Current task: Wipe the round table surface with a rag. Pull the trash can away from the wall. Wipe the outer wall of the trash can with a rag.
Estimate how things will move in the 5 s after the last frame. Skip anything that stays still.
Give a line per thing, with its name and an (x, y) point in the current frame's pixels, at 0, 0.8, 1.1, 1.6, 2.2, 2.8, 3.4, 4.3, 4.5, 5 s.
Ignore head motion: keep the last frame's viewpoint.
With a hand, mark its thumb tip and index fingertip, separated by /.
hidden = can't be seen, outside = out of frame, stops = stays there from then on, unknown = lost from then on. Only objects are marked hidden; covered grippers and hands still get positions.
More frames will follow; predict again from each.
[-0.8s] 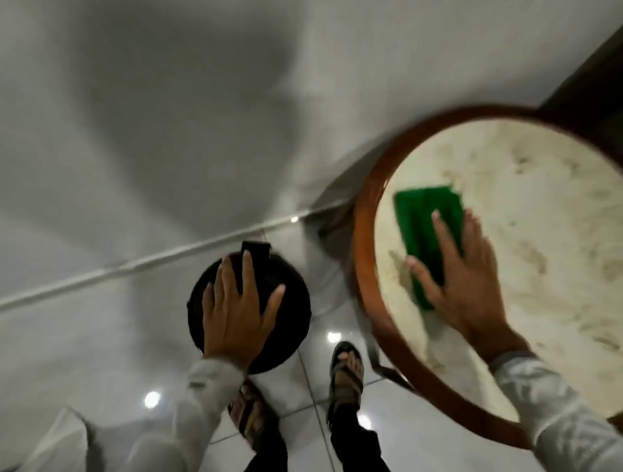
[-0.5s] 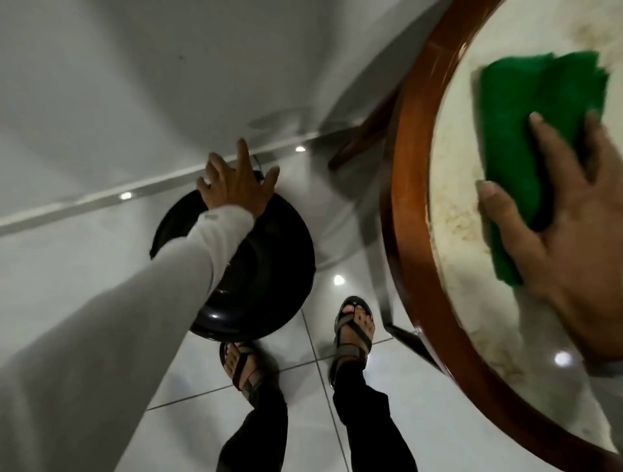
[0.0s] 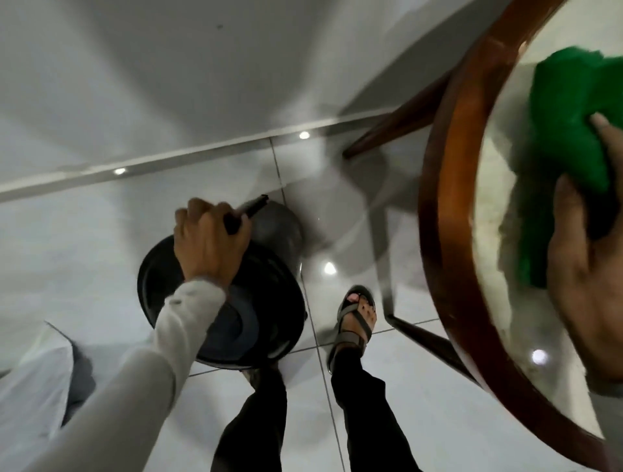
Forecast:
green rag: (572, 146) (231, 256) (271, 256) (283, 273) (220, 274) (221, 290) (203, 263) (234, 289) (274, 280) (273, 278)
black lidded trash can: (232, 287) (181, 322) (188, 308) (206, 302) (193, 306) (182, 316) (175, 320) (200, 342) stops
left hand: (243, 218)/(228, 224) (124, 324)/(103, 304) (135, 309)/(122, 287) (132, 287)/(113, 266) (158, 272)/(148, 241) (168, 308)/(112, 272) (183, 294)/(117, 268) (224, 358)/(160, 317) (233, 360)/(168, 316) (236, 365)/(172, 318)
right hand: (552, 196)/(568, 162) (230, 262)/(235, 240) (266, 255)/(280, 239) (278, 265)/(285, 261) (226, 279)/(220, 255) (220, 306)/(213, 278) (220, 273)/(208, 255) (236, 295)/(232, 273) (273, 280)/(273, 266) (268, 280)/(270, 268)

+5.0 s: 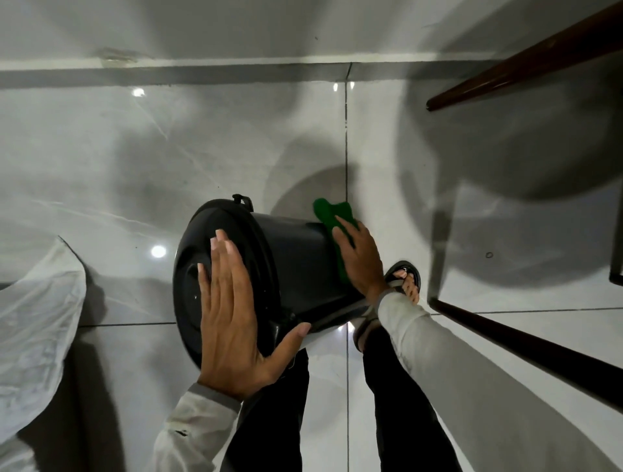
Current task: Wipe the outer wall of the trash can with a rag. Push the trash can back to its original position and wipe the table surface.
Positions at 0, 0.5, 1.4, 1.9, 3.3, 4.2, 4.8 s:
green rag: (336, 229) (311, 245) (297, 237) (302, 240) (331, 268) (404, 227) (429, 126)
black lidded trash can: (268, 282) (266, 289) (272, 291) (270, 293) (287, 321) (315, 293) (356, 273)
left hand: (311, 313)/(236, 242) (248, 250)/(217, 219) (264, 261)/(229, 223) (285, 257)/(252, 219) (281, 292)/(245, 253) (333, 216)/(326, 213) (372, 204)/(319, 205)
right hand: (333, 229)/(332, 217) (310, 253)/(306, 228) (302, 242)/(296, 223) (300, 250)/(294, 220) (322, 283)/(325, 257) (419, 231)/(414, 217) (434, 166)/(433, 126)

